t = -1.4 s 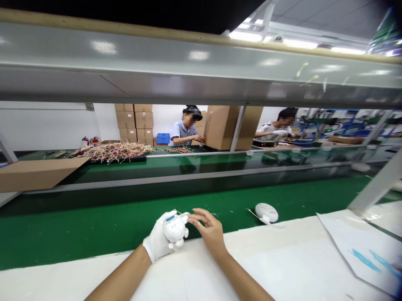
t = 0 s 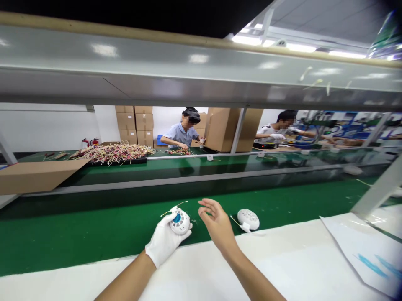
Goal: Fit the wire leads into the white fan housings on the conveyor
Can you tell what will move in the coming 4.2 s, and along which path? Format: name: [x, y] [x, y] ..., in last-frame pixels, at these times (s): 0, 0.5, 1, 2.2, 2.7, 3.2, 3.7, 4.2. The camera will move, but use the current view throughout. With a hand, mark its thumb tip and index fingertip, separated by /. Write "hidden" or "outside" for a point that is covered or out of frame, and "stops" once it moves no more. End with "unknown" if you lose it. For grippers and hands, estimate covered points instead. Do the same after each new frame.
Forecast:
white fan housing with blue patch and wire lead: [180, 222] [176, 219] [175, 218] [175, 224] [173, 221] [171, 223] [176, 225] [181, 229]
left hand: [177, 213]/[182, 211] [172, 209]/[177, 211] [173, 212]/[175, 210] [182, 216]/[177, 220] [179, 213]/[173, 221] [181, 220]/[174, 217] [184, 223]/[181, 221] [188, 228]/[187, 222]

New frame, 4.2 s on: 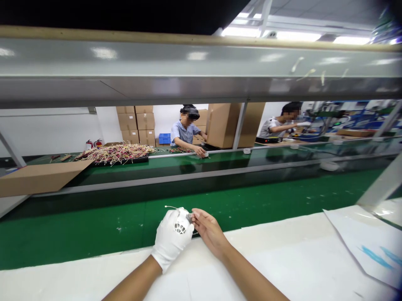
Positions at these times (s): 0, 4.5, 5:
white fan housing with blue patch and wire lead: [182, 224] [164, 216] [163, 218]
left hand: [188, 223]/[187, 217] [154, 210]/[153, 207] [159, 210]/[166, 216]
right hand: [197, 212]/[194, 211] [178, 223]/[180, 218] [181, 221]/[181, 219]

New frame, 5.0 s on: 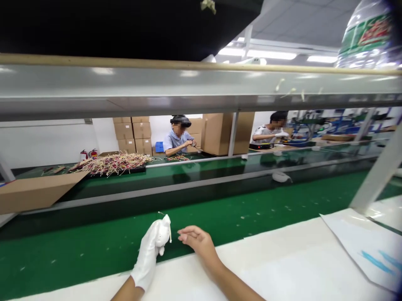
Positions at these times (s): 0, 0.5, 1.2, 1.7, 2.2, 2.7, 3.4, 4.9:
white fan housing with blue patch and wire lead: [163, 232] [161, 233] [167, 238] [175, 250] [178, 255] [177, 259] [173, 265] [170, 243]
left hand: [159, 224]/[166, 230] [172, 234]/[161, 222] [164, 227]/[166, 224] [171, 239]/[175, 235] [174, 240]/[179, 237] [174, 237]/[184, 241] [174, 241]/[184, 241] [167, 234]/[172, 229]
right hand: [182, 235]/[181, 232] [186, 230]/[187, 227] [184, 236]/[184, 233] [185, 233]/[187, 232] [187, 234]/[187, 235] [187, 236]/[185, 235] [183, 240]/[179, 232] unknown

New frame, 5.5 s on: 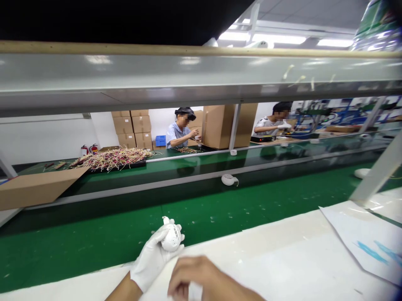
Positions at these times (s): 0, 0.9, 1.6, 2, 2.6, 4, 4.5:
white fan housing with blue patch and wire lead: [171, 237] [168, 236] [166, 235] [167, 235] [164, 235] [175, 246] [178, 247]
left hand: [168, 227]/[173, 221] [171, 234]/[168, 227] [175, 236]/[166, 224] [178, 238]/[169, 225] [175, 235]/[164, 221] [184, 247]/[177, 229] [189, 254]/[186, 240]
right hand: [175, 278]/[168, 282] [191, 226]/[188, 226] [191, 225]/[188, 222] [190, 227]/[188, 224] [186, 229]/[185, 229] [184, 234]/[181, 234] [187, 235]/[182, 234]

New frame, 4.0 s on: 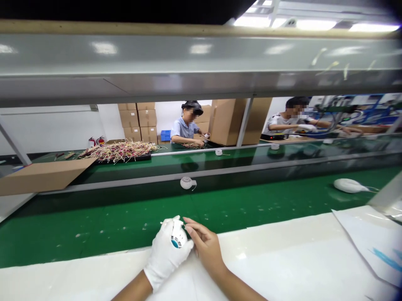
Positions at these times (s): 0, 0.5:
left hand: [188, 238]/[181, 221] [192, 245]/[189, 232]

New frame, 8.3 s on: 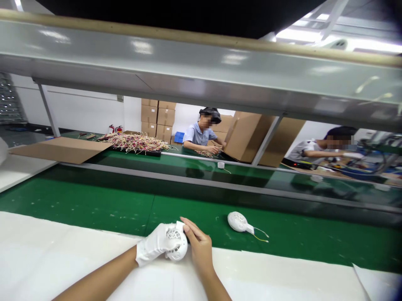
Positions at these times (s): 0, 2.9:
white fan housing with blue patch and wire lead: [177, 242] [171, 223]
white oval fan housing with wire lead: [237, 222] [187, 213]
left hand: [172, 221]/[179, 227] [178, 231]/[170, 205]
right hand: [185, 225]/[182, 219] [194, 223]/[195, 220]

